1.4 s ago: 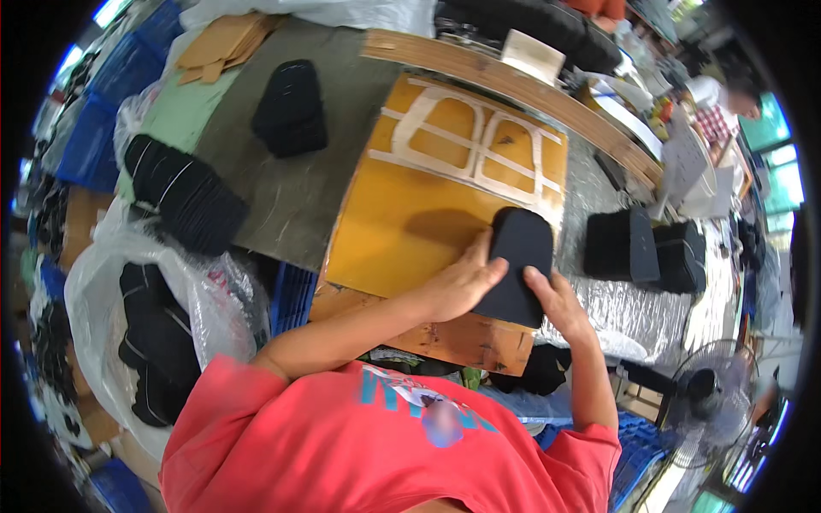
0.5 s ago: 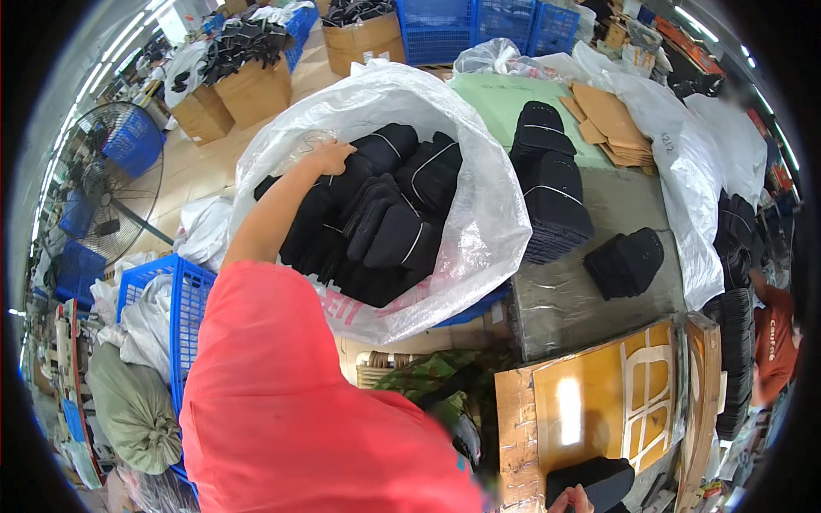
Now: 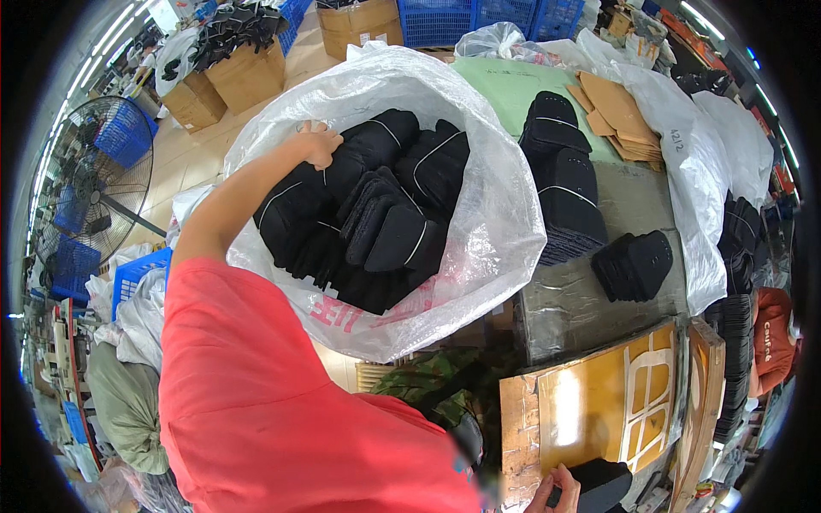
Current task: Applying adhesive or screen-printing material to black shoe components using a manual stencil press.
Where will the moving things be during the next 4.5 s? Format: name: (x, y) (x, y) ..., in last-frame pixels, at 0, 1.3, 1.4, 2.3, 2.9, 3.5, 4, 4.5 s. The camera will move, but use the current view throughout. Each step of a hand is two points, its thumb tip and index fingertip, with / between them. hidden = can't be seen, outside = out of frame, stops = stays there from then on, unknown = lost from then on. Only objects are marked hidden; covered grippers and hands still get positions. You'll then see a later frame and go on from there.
stack of black fabric shoe pieces: (593, 486) (588, 492) (588, 492) (588, 492) (588, 492) (588, 492) (568, 488) (557, 496)
stack of black fabric shoe pieces: (336, 164) (521, 469) (518, 471) (573, 424) (568, 426) (580, 412) (569, 417) (560, 441)
white rubber band: hidden (518, 436) (517, 438) (633, 199) (569, 143) stops
left hand: (312, 170)/(333, 148) (522, 439)/(549, 434) (530, 439)/(548, 431) (642, 181)/(632, 180) (551, 94)/(554, 90) (630, 384)/(629, 374) (628, 385)/(603, 406) (606, 422)/(615, 419)
right hand: (551, 476)/(562, 468) (493, 453)/(536, 421) (490, 461)/(531, 421) (564, 434)/(576, 422) (562, 440)/(578, 429) outside/(595, 501) (578, 490)/(596, 465) (554, 497)/(590, 489)

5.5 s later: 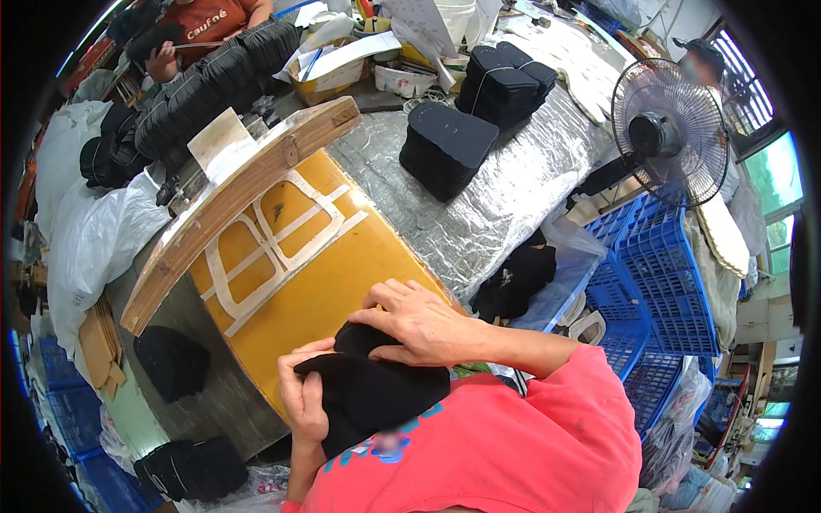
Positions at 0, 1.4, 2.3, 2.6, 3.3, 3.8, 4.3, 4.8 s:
stack of black fabric shoe pieces: (359, 400) (331, 397) stops
black fabric shoe piece: (391, 351) (374, 279) (297, 222) stops
black fabric shoe piece: (366, 395) (352, 399) (250, 349) (251, 335) (262, 257) stops
left hand: (314, 368)/(317, 355) (328, 391)/(332, 376) (225, 354)/(211, 328) (228, 336)/(217, 312) (259, 246)/(234, 231) (261, 254)/(240, 231) (263, 250)/(244, 228) (255, 254)/(242, 232)
right hand: (380, 351)/(355, 318) (362, 248)/(354, 213) (279, 222)/(275, 185) (287, 247)/(271, 200) (288, 251)/(271, 200) (289, 235)/(277, 199) (293, 218)/(283, 190) (290, 220)/(284, 194)

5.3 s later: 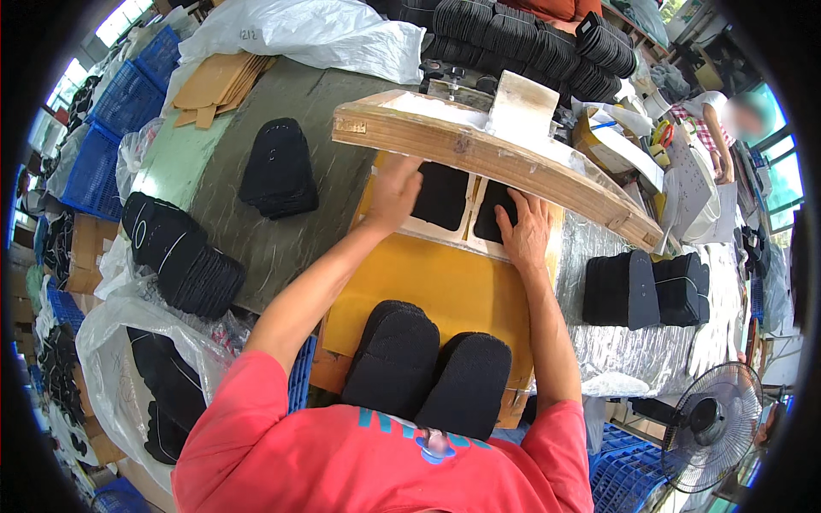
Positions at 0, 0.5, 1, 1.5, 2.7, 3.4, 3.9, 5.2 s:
hinged wooden screen-printing frame: (503, 145) (491, 187) (472, 191) (464, 189) (476, 172) (507, 155) stops
wooden squeegee: (522, 108) (522, 108) (523, 155) (461, 155) (532, 116) stops
black fabric shoe piece: (500, 213) (502, 241) hidden hidden hidden (510, 222) (648, 297) (645, 293)
black fabric shoe piece: (439, 196) (432, 225) hidden hidden hidden (443, 200) (448, 197) (280, 164)
left hand: (426, 187)/(433, 169) (340, 181)/(365, 168) (382, 241)/(377, 236) (383, 243)/(376, 239) (349, 204)/(350, 177) (425, 187)/(432, 162) (421, 183)/(431, 150) (257, 161)/(262, 148)
right hand: (499, 209)/(513, 191) (522, 286)/(519, 273) (526, 159)/(525, 141) (466, 154)/(466, 147) (606, 159)/(600, 145) (527, 212)/(534, 203) (666, 293)/(672, 277) (562, 359)/(593, 310)

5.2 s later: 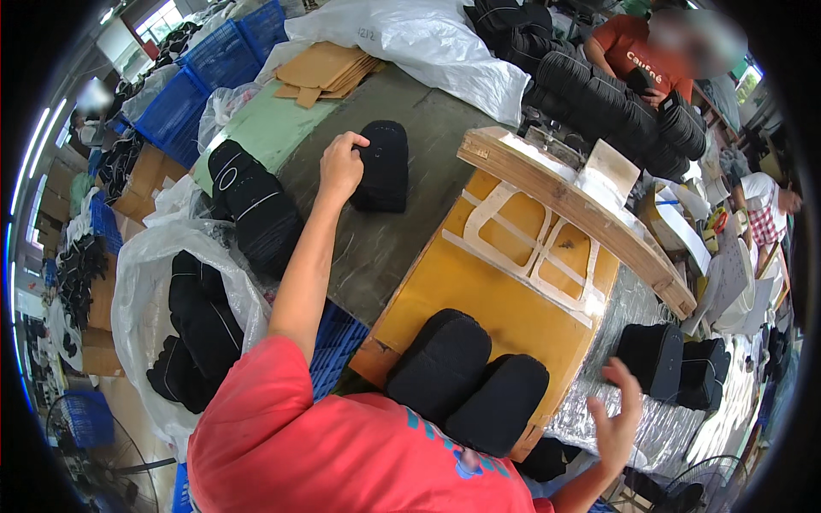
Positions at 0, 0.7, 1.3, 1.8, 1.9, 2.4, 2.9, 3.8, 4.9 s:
hinged wooden screen-printing frame: (580, 205) (580, 205) (580, 205) (580, 205) (580, 205) (580, 205) (580, 205) (580, 205) (596, 211)
black fabric shoe piece: hidden (502, 407) (563, 267) stops
black fabric shoe piece: hidden hidden hidden (440, 368) (443, 368) (447, 361) (506, 231) (520, 235) (517, 231)
left hand: (354, 152)/(361, 141) (418, 146)/(405, 121) (398, 132)/(391, 109) (439, 353)/(471, 321) (442, 353)/(475, 325) (440, 323)/(456, 300) (510, 202)/(510, 191) (528, 249)/(540, 214) (447, 122)/(476, 109)
right hand: (583, 402)/(621, 364) (525, 409)/(539, 394) (575, 244)/(588, 232) (545, 253)/(575, 228) (534, 262)/(573, 231) (532, 267)/(575, 235) (531, 266)/(572, 232) (534, 268)/(575, 238) (567, 260)/(581, 245)

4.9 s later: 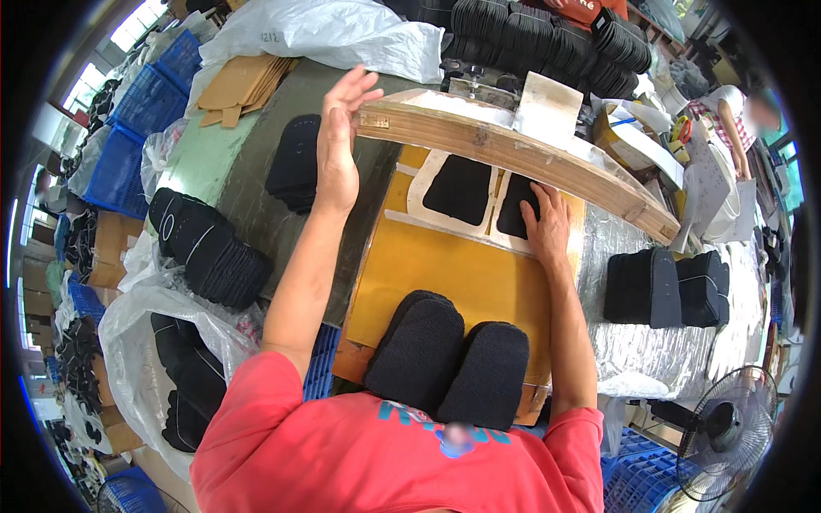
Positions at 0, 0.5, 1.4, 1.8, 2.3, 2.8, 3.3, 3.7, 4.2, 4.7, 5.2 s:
hinged wooden screen-printing frame: (523, 146) (486, 187) (472, 184) (476, 181) (488, 187) (512, 137) (520, 147) stops
wooden squeegee: (548, 109) (548, 109) (518, 206) (472, 145) (522, 127) (525, 100) stops
black fabric shoe piece: (521, 208) hidden hidden hidden hidden (522, 209) (522, 213) (675, 282) (658, 275) (661, 275) (664, 287)
black fabric shoe piece: (458, 189) (458, 189) (458, 189) (458, 189) (458, 189) (458, 189) (459, 191) (454, 188) (305, 176) (239, 166) (309, 154)
left hand: (332, 105)/(367, 79) (385, 232)/(388, 228) (383, 233)/(384, 232) (393, 231)/(394, 230) (388, 227)/(391, 222) (341, 124)/(361, 93) (437, 183)/(442, 165) (427, 178)/(429, 171) (267, 188)/(266, 172) (225, 190)/(224, 171) (284, 160)/(288, 147)
right hand: (524, 204)/(535, 184) (562, 180)/(563, 148) (534, 220)/(530, 202) (486, 150)/(481, 139) (546, 120)/(540, 102) (551, 244)/(543, 237) (536, 209)/(542, 197) (687, 288)/(696, 270) (642, 287)/(681, 276) (651, 293)/(680, 278) (551, 376)/(577, 322)

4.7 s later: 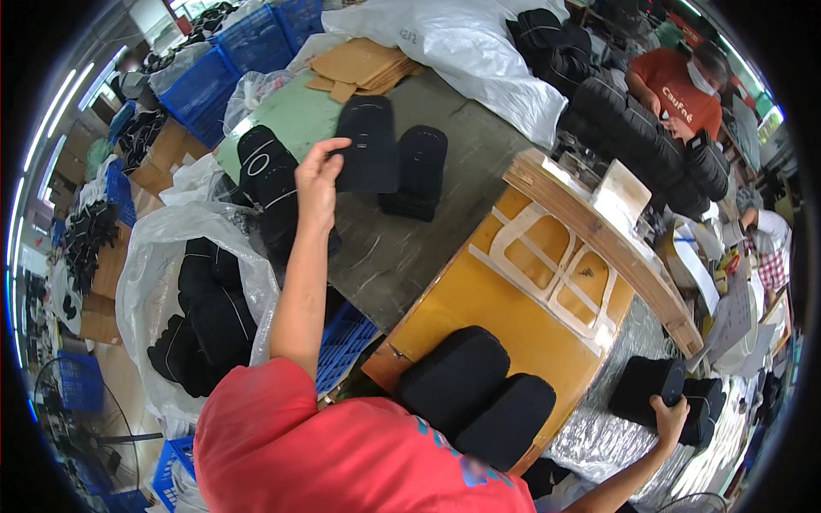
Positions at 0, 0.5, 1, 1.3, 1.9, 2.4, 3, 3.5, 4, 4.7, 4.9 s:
black fabric shoe piece: (366, 145) (423, 163) (405, 163) stops
black fabric shoe piece: hidden hidden (510, 426) (522, 406) (577, 293) (576, 289) (571, 279) (570, 278) (580, 292) stops
black fabric shoe piece: hidden hidden hidden hidden (459, 382) (455, 380) (453, 379) (449, 364) (474, 270) (535, 260) (534, 260)
left hand: (341, 160)/(348, 142) (399, 158)/(409, 149) (390, 149)/(393, 127) (434, 342)/(456, 318) (457, 370)/(488, 350) (452, 371)/(481, 351) (441, 360)/(454, 361) (436, 335)/(451, 324) (464, 255)/(479, 226) (541, 255)/(551, 225) (543, 258)/(552, 230)
right hand: (655, 401)/(683, 396) (560, 440)/(599, 401) (519, 406)/(534, 399) (537, 382)/(553, 369) (585, 272)/(597, 261) (566, 281)/(596, 260) (540, 284)/(577, 246) (537, 290)/(576, 245) (561, 278)/(593, 258) (571, 276)/(591, 265) (572, 276)/(592, 266)

